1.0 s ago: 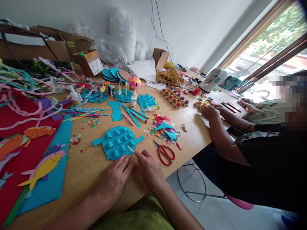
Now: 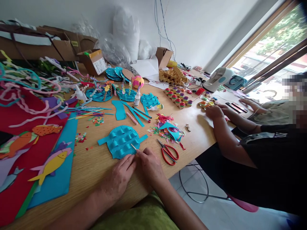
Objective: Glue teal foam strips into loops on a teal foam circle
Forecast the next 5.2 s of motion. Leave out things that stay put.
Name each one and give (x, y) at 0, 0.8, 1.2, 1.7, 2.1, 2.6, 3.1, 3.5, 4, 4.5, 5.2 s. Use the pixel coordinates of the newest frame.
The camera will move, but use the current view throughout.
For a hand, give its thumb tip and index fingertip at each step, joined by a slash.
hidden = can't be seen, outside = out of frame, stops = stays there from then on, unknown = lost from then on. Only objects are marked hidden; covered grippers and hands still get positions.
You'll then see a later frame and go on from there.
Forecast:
thin wooden stick: (135, 148) (126, 153) (126, 152) (126, 152) (135, 148) (133, 148) (132, 149) (142, 143) (139, 144) (139, 144) (142, 142)
left hand: (126, 168)/(137, 161) (102, 164)/(115, 157) (101, 164)/(115, 156) (102, 165)/(115, 157) (106, 165)/(116, 159) (104, 166)/(116, 160) stops
right hand: (139, 156)/(136, 155) (134, 161)/(128, 158) (132, 160)/(126, 158) (133, 160)/(127, 158) (142, 156)/(136, 152) (141, 157)/(134, 154) (139, 158)/(133, 155) (147, 152)/(141, 147) (146, 151)/(139, 150) (145, 152)/(140, 151) (148, 150)/(141, 147)

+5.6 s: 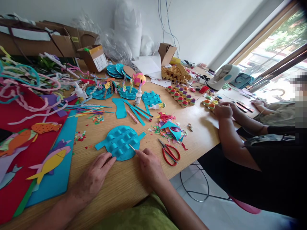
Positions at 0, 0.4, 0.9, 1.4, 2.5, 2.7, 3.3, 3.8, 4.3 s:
thin wooden stick: (133, 148) (134, 148) (134, 148) (127, 153) (119, 159) (128, 153) (142, 144) (141, 143) (142, 141)
left hand: (103, 166)/(117, 158) (103, 166)/(117, 159) (103, 165)/(117, 158) (103, 166)/(116, 159) (106, 166)/(116, 159) (103, 166)/(116, 159) (117, 174)/(133, 164) (136, 156)/(142, 152) (137, 158)/(142, 155)
right hand: (139, 157)/(134, 154) (141, 157)/(135, 154) (141, 156)/(134, 153) (136, 162)/(128, 157) (129, 166)/(121, 164) (137, 162)/(129, 158) (150, 151)/(144, 147) (149, 151)/(142, 149) (150, 149)/(143, 147)

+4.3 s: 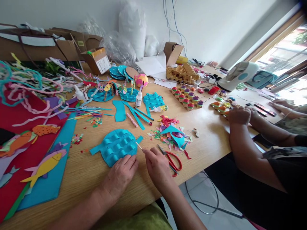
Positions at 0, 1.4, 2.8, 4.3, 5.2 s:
thin wooden stick: (140, 146) (129, 157) (130, 157) (130, 157) (137, 148)
left hand: (132, 165)/(138, 162) (117, 171)/(126, 166) (118, 173)/(126, 166) (117, 173)/(126, 167) (115, 176)/(124, 169)
right hand: (147, 156)/(140, 153) (136, 166)/(130, 161) (137, 165)/(131, 163) (136, 166)/(131, 163) (145, 157)/(139, 153)

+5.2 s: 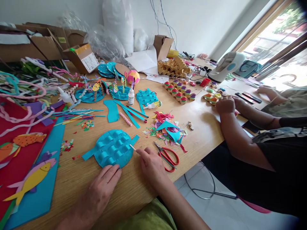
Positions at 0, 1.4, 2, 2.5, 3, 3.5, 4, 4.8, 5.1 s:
thin wooden stick: (133, 148) (137, 130) (130, 136) (129, 139) (128, 141) (129, 142) (137, 146) (133, 147) (134, 146)
left hand: (111, 179)/(122, 171) (120, 156)/(126, 157) (123, 168)/(131, 165) stops
right hand: (142, 156)/(135, 153) (142, 140)/(137, 137) (136, 140)/(135, 143) (135, 142)/(134, 145) (135, 145)/(132, 146) (135, 144)/(133, 148) (144, 152)/(138, 148) (142, 156)/(134, 151) (143, 155)/(134, 150)

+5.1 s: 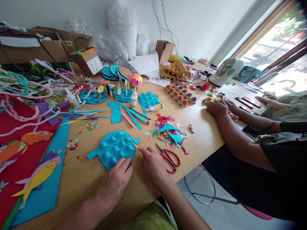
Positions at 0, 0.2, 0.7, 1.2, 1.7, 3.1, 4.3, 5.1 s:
thin wooden stick: (136, 146) (137, 145) (137, 151) (144, 148) (155, 146) (136, 148) (137, 149) (132, 159)
left hand: (125, 169)/(133, 166) (124, 169)/(134, 165) (111, 179)/(124, 173) (111, 170)/(121, 165) (129, 148)/(131, 150) (134, 135)/(136, 138) (134, 137)/(137, 141) (132, 140)/(135, 143)
right hand: (145, 156)/(137, 151) (145, 154)/(138, 149) (146, 159)/(138, 154) (151, 154)/(144, 153) (153, 149)/(152, 148) (143, 154)/(137, 152) (143, 154)/(137, 154) (140, 165)/(133, 163)

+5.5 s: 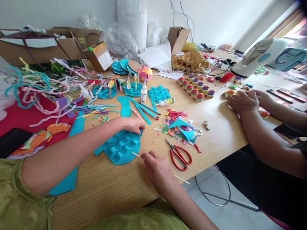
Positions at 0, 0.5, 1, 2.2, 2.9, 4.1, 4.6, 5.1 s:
teal foam circle with looped strips: (122, 146) (115, 150) (115, 151) (115, 150) (115, 150) (115, 151) stops
thin wooden stick: (137, 155) (139, 144) (134, 148) (134, 143) (132, 145) (132, 145) (131, 146) (136, 143)
left hand: (138, 133)/(139, 135) (128, 132)/(131, 133) (126, 135)/(128, 137) (128, 134)/(127, 134) (129, 134)/(129, 133) (130, 133)/(130, 133) (130, 134)/(130, 134) (129, 135)/(133, 135)
right hand: (147, 161)/(141, 160) (146, 148)/(142, 148) (144, 152)/(140, 156) (144, 146)/(140, 150) (141, 148)/(136, 150) (141, 149)/(135, 149) (140, 152)/(135, 153) (143, 148)/(139, 150)

